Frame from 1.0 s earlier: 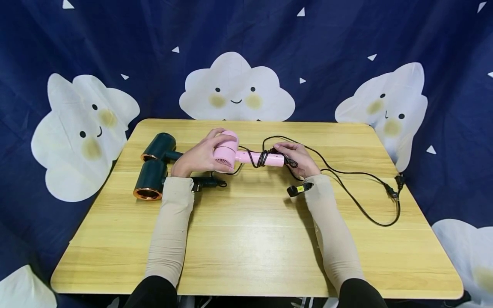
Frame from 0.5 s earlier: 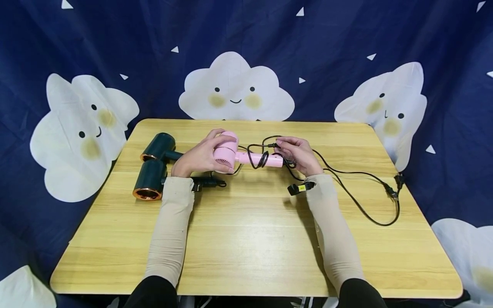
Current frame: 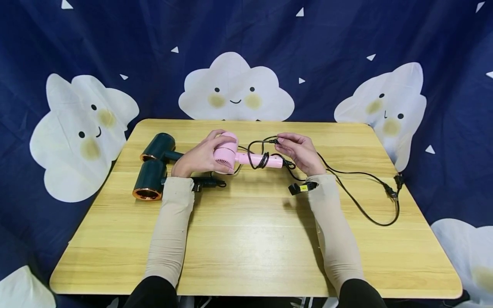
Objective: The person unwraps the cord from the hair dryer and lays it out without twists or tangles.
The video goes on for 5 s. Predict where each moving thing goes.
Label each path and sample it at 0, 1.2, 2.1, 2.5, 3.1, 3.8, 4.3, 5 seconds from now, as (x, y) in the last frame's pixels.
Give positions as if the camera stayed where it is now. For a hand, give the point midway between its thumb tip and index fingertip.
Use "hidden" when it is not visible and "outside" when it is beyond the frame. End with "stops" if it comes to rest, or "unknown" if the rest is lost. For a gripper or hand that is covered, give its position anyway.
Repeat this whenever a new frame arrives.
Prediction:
pink hair dryer: (235, 156) (230, 152) (223, 148) (221, 147) (219, 147) (217, 145) (220, 147) (223, 148)
black power cord with plug: (263, 152) (260, 150) (257, 150) (254, 153) (253, 153) (252, 153) (255, 149) (258, 149)
left hand: (233, 157) (228, 152) (221, 148) (219, 147) (216, 147) (215, 146) (217, 146) (221, 148)
right hand: (277, 137) (273, 138) (267, 147) (266, 155) (264, 158) (264, 164) (269, 158) (276, 148)

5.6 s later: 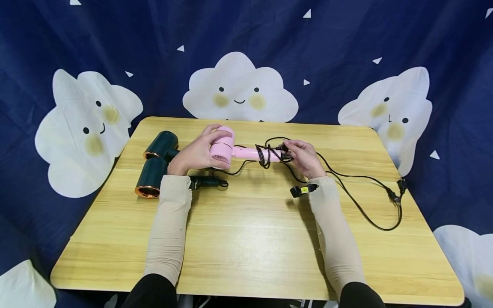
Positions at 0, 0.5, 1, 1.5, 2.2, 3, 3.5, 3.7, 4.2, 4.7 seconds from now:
pink hair dryer: (231, 151) (234, 153) (233, 152) (230, 151) (225, 147) (220, 145) (220, 145) (221, 144) (221, 145) (225, 147)
left hand: (229, 151) (232, 153) (231, 153) (227, 150) (222, 147) (217, 145) (217, 145) (218, 145) (219, 145) (222, 148)
right hand: (283, 142) (285, 140) (286, 136) (283, 137) (279, 140) (277, 158) (276, 161) (276, 160) (280, 157) (285, 147)

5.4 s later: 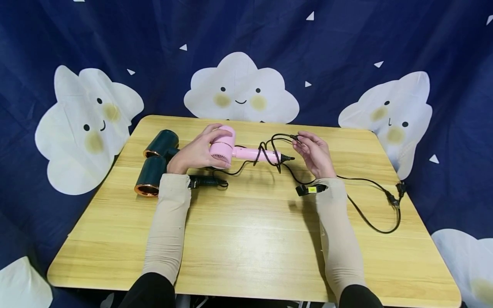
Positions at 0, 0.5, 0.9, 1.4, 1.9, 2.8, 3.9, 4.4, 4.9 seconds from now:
pink hair dryer: (231, 150) (230, 150) (228, 148) (222, 146) (220, 145) (226, 147) (233, 153) stops
black power cord with plug: (270, 151) (268, 153) (265, 156) (260, 159) (257, 157) (260, 154) (266, 148) (266, 140) (258, 144)
left hand: (229, 151) (228, 150) (224, 148) (219, 145) (218, 144) (223, 148) (231, 153) stops
right hand: (297, 134) (295, 134) (287, 140) (282, 154) (282, 153) (293, 147) (301, 131) (310, 124) (316, 126)

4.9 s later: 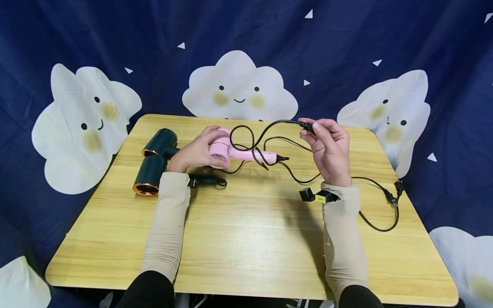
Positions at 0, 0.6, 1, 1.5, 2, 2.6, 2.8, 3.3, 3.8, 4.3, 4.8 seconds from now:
pink hair dryer: (230, 151) (225, 147) (222, 146) (220, 145) (221, 144) (225, 145) (227, 146) (228, 150) (229, 152) (227, 153) (219, 147)
black power cord with plug: (256, 143) (263, 169) (264, 168) (267, 164) (268, 163) (263, 163) (260, 161) (261, 152) (265, 146) (266, 142) (268, 143)
left hand: (227, 152) (222, 146) (218, 145) (218, 144) (217, 143) (221, 145) (223, 146) (226, 149) (227, 152) (225, 152) (215, 147)
right hand: (314, 124) (299, 138) (297, 144) (297, 146) (298, 147) (290, 149) (287, 147) (287, 140) (294, 134) (306, 127) (316, 133)

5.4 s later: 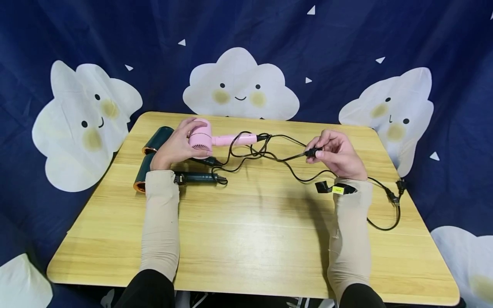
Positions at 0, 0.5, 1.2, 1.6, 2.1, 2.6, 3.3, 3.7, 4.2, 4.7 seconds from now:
pink hair dryer: (210, 139) (210, 138) (203, 135) (198, 135) (190, 137) (171, 148) (159, 174) (165, 190) (163, 207) (165, 200)
black power cord with plug: (263, 151) (264, 156) (267, 150) (283, 154) (285, 153) (286, 161) (290, 170) stops
dark green hair dryer: (145, 173) (145, 173) (145, 173) (145, 173) (145, 173) (145, 173) (145, 173) (145, 173) (145, 173) (164, 164)
dark green hair dryer: (159, 140) (159, 140) (159, 140) (159, 140) (159, 140) (159, 140) (159, 140) (159, 140) (159, 140) (179, 140)
left hand: (207, 140) (207, 139) (197, 136) (192, 136) (181, 138) (162, 149) (148, 176) (157, 193) (156, 211) (158, 203)
right hand: (316, 151) (305, 164) (319, 148) (334, 153) (344, 156) (359, 157) (387, 167) (385, 174) (382, 179) (381, 177)

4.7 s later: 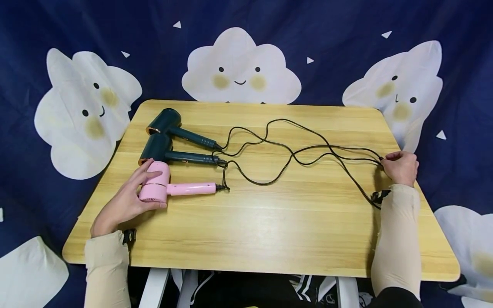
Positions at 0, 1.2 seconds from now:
pink hair dryer: (166, 187) (169, 173)
dark green hair dryer: (162, 151) (162, 140)
dark green hair dryer: (170, 125) (175, 116)
left hand: (160, 190) (162, 175)

